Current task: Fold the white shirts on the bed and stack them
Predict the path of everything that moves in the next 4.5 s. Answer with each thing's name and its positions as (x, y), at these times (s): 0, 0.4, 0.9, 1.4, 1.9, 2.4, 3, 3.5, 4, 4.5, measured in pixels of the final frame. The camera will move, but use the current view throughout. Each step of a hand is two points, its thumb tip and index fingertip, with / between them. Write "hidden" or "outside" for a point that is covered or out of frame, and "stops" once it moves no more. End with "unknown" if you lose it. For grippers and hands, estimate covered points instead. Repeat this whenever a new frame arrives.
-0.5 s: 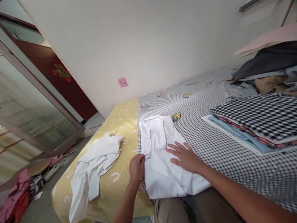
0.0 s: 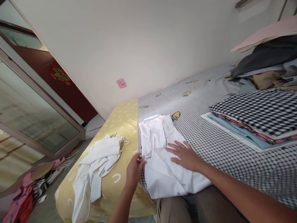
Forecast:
white collared shirt: (165, 158) (164, 158) (165, 158) (168, 157) (165, 158) (165, 158) (167, 154) (167, 154) (167, 154) (167, 150)
left hand: (143, 160)/(142, 155) (142, 154)/(145, 155) (156, 169)/(152, 177) (161, 159)/(165, 151) (138, 157)/(139, 153) (144, 154)/(146, 155) (154, 154)/(158, 147) (168, 156)/(167, 147) (167, 153)/(165, 145) (167, 152)/(165, 145)
right hand: (171, 158)/(166, 149) (171, 158)/(166, 149) (171, 158)/(165, 149) (172, 152)/(167, 144) (172, 159)/(166, 153) (172, 160)/(166, 153) (172, 161)/(166, 152) (215, 143)/(207, 140) (211, 197)/(204, 186) (208, 181)/(206, 174)

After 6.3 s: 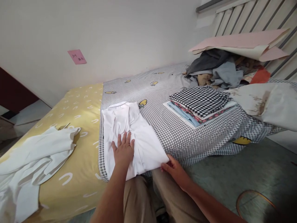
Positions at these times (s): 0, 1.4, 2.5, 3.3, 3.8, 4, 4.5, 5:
white collared shirt: (131, 141) (132, 141) (132, 144) (130, 141) (137, 171) (130, 162) (129, 142) (130, 139)
left hand: (132, 140)/(129, 133) (132, 141)/(129, 134) (115, 183)/(120, 162) (106, 167)/(115, 157) outside/(121, 214) (100, 194)/(110, 185) (105, 126)/(111, 132) (105, 135)/(105, 134)
right hand: (160, 162)/(161, 163) (168, 155)/(167, 158) (165, 147)/(147, 150) (154, 147)/(149, 144) (174, 171)/(171, 177) (163, 151)/(159, 151) (134, 120)/(137, 121) (138, 115)/(139, 112)

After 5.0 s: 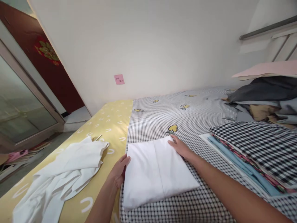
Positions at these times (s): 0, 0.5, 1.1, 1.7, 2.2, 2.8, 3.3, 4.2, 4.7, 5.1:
left hand: (131, 157)/(131, 155) (130, 178)/(123, 171) (145, 165)/(146, 153) (147, 163)/(143, 154) (148, 161)/(143, 153) (148, 162)/(143, 153) (148, 162)/(143, 153) (148, 165)/(144, 155) (150, 164)/(145, 155) (147, 170)/(143, 160)
right hand: (170, 141)/(169, 137) (150, 169)/(148, 156) (150, 168)/(148, 158) (185, 200)/(177, 181) (197, 194)/(189, 179) (187, 181)/(185, 171) (187, 172)/(187, 180) (170, 155)/(166, 145) (160, 159)/(159, 151) (160, 159)/(160, 151)

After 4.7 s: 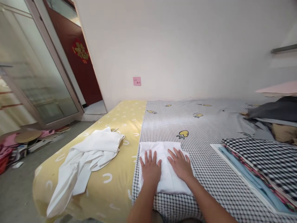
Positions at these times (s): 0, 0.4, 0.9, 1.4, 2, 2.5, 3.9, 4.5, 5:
left hand: (159, 160)/(155, 152) (157, 164)/(153, 155) (151, 167)/(148, 158) (151, 157)/(149, 149) (149, 144)/(145, 139) (147, 153)/(142, 147) (151, 154)/(149, 146) (164, 161)/(160, 152) (164, 161)/(160, 152)
right hand: (169, 157)/(168, 150) (169, 158)/(169, 151) (168, 157)/(168, 150) (168, 157)/(168, 150) (169, 157)/(168, 150) (169, 157)/(168, 150) (190, 168)/(188, 160) (191, 156)/(188, 156) (189, 158)/(185, 156)

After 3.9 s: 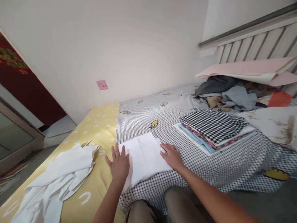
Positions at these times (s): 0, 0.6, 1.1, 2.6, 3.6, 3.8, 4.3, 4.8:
left hand: (127, 155)/(124, 148) (141, 155)/(136, 148) (141, 155)/(137, 148) (143, 156)/(139, 149) (128, 165)/(125, 158) stops
right hand: (162, 151)/(160, 146) (162, 142)/(160, 142) (161, 143)/(158, 143) (147, 154)/(145, 149) stops

